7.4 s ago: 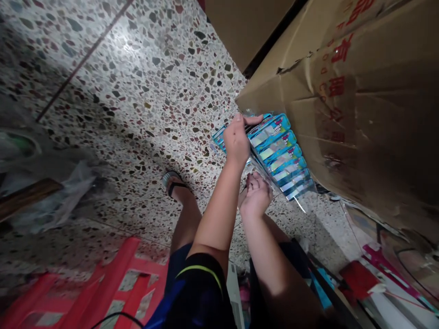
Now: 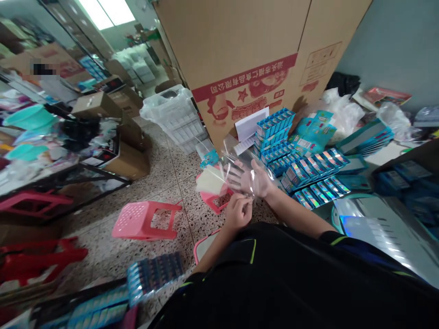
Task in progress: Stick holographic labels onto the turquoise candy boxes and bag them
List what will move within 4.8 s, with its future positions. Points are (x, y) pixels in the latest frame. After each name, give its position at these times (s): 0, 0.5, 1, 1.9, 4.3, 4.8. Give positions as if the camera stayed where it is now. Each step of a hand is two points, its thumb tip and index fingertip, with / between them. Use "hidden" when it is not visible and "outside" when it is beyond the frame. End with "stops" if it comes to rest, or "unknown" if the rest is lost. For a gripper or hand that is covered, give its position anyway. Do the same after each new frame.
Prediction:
clear plastic bag: (245, 171) (250, 177) (251, 195) (243, 164) (326, 150) (347, 152)
left hand: (249, 203)/(252, 200) (260, 217)/(257, 208) (238, 181)/(241, 182) (233, 149)/(234, 151) (323, 140)/(336, 131) (354, 162)/(353, 167)
right hand: (246, 160)/(235, 162) (236, 175)/(229, 166) (242, 197)/(235, 192) (300, 182)/(283, 179) unknown

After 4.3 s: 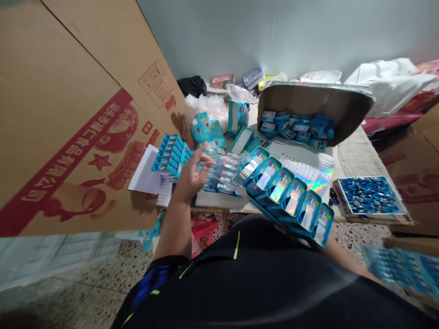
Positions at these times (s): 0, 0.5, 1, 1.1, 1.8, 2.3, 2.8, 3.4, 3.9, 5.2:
clear plastic bag: (221, 169) (231, 164) (236, 132) (229, 125) (227, 136) (234, 127) (240, 126) (229, 129) (231, 131) (246, 131)
pack of turquoise candy boxes: hidden hidden (248, 187) (241, 189) (247, 195) (248, 198) (246, 201) (242, 198) (239, 196) (252, 192)
left hand: (212, 165)/(212, 152) (240, 169)/(245, 167) (221, 157)/(222, 155) (221, 156)/(221, 155) (237, 157)/(239, 153) (232, 167)/(229, 156) (235, 175)/(243, 172) (219, 171)/(218, 170) (215, 168)/(215, 167) (239, 157)/(240, 155)

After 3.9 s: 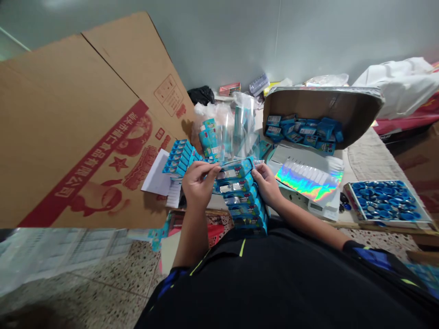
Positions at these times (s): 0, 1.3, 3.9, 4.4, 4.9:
clear plastic bag: (235, 133) (249, 133) (258, 133) (252, 134) (241, 140)
pack of turquoise candy boxes: (242, 196) (256, 192) (246, 170) stops
left hand: (219, 167)/(220, 167) (242, 158)/(243, 155) unknown
right hand: (251, 170)/(253, 174) (265, 162)/(262, 155) (257, 145)/(255, 146) (252, 147)/(251, 150) (256, 155)/(251, 152)

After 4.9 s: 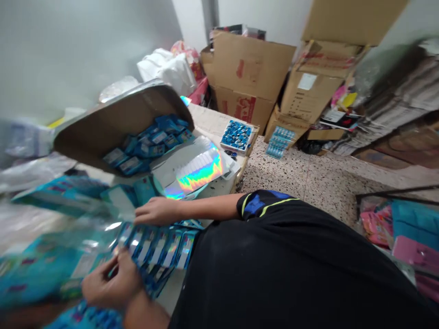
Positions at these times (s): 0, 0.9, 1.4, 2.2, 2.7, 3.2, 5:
clear plastic bag: (99, 238) (119, 226) (95, 236) (99, 232) (99, 228) (113, 227) (150, 253)
pack of turquoise candy boxes: (156, 247) (166, 247) (158, 250) (149, 246) (147, 245) (148, 245) (157, 254)
right hand: (144, 221)/(136, 225) (151, 225)/(140, 219) (146, 226)/(135, 231) (151, 222)/(142, 226) (156, 222)/(150, 225) (163, 219)/(161, 224) (199, 247)/(167, 239)

